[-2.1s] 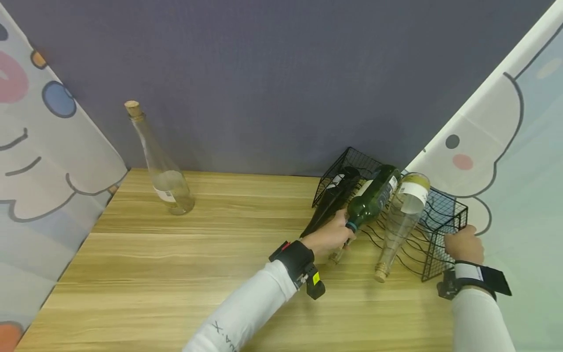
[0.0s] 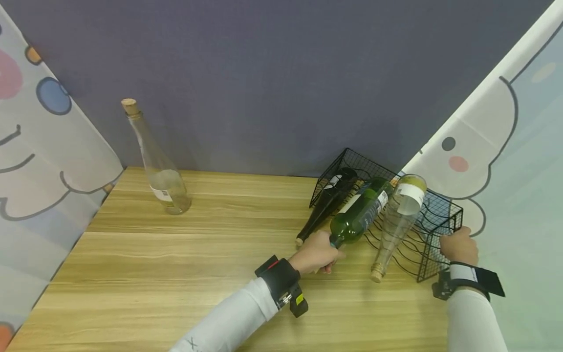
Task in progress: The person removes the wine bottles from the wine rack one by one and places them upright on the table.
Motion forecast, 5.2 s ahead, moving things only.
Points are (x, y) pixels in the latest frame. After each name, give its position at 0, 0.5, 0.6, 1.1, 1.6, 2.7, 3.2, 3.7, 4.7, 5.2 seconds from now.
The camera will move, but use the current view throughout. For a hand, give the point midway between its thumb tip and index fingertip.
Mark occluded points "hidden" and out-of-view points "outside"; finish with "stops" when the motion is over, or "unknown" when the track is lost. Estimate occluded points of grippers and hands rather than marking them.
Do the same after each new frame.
green wine bottle with cork: (357, 216) (356, 217) (356, 217) (360, 214) (362, 213) (353, 205) (340, 196) (327, 191) (282, 179) (261, 184)
left hand: (344, 261) (338, 260) (337, 260) (338, 258) (338, 255) (325, 247) (315, 239) (302, 236) (263, 223) (243, 224)

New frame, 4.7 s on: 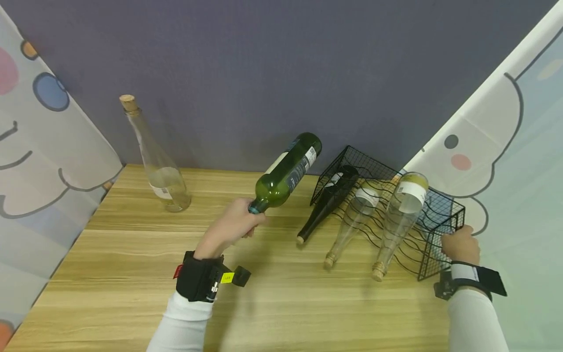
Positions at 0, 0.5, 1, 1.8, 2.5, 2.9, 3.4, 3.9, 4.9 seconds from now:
green wine bottle with cork: (282, 178) (261, 182) (245, 189) (234, 199) (234, 202) (237, 200) (233, 190) (237, 192) (260, 203)
left hand: (263, 222) (243, 223) (226, 225) (216, 232) (213, 235) (211, 223) (200, 193) (206, 194) (256, 235)

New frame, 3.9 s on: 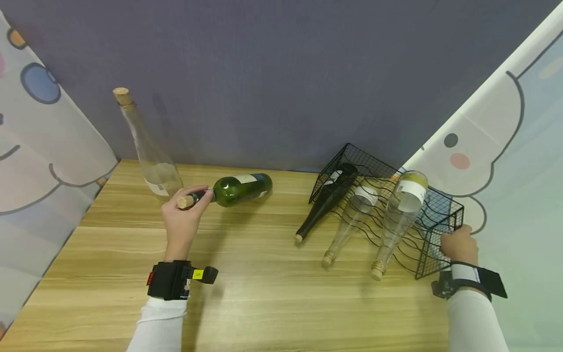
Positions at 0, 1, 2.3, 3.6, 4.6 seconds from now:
green wine bottle with cork: (235, 190) (259, 201) (253, 197) (266, 219) (267, 229)
left hand: (203, 192) (255, 234) (271, 232) (277, 231) (272, 224)

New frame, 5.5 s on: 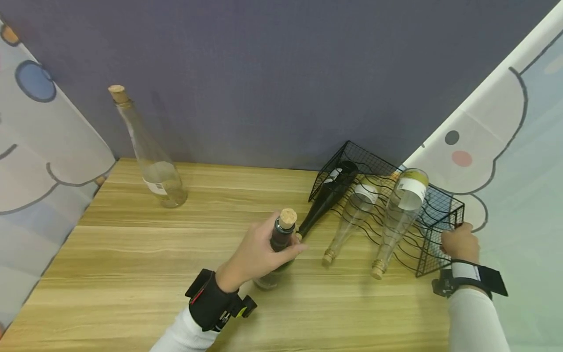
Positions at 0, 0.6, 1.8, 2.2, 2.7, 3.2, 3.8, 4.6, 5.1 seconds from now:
green wine bottle with cork: (278, 251) (277, 253) (272, 246) (262, 241) (252, 233) (232, 225) (208, 215) (169, 200) (155, 194)
left hand: (300, 241) (295, 247) (289, 240) (279, 231) (267, 222) (241, 211) (213, 195) (165, 175) (148, 169)

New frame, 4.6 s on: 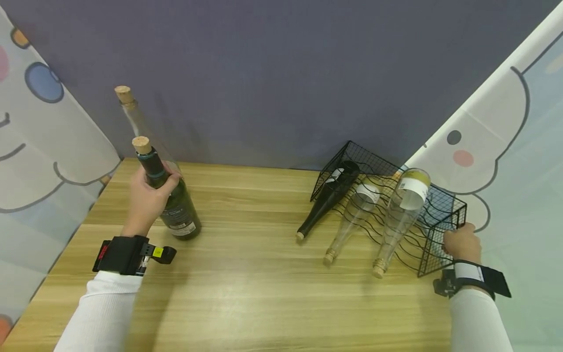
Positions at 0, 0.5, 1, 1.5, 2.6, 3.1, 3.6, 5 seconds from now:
green wine bottle with cork: (172, 198) (158, 193) (149, 189) (141, 187) stops
left hand: (169, 174) (152, 168) (140, 162) (130, 158) (128, 155) (104, 143) (97, 113) (317, 197)

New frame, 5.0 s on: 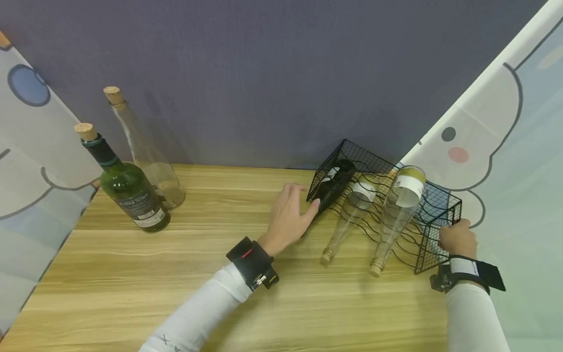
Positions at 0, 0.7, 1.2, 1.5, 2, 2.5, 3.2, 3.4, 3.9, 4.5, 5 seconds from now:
clear bottle with yellow base and white label: (398, 208) (398, 208) (398, 208) (398, 208) (399, 210) (396, 215) (394, 222) (394, 222) (392, 223) (391, 224) (390, 215)
left hand: (313, 196) (359, 229) (376, 253) (381, 257) (382, 261) (381, 263) (388, 271) (387, 274) (380, 274) (375, 275) (372, 267)

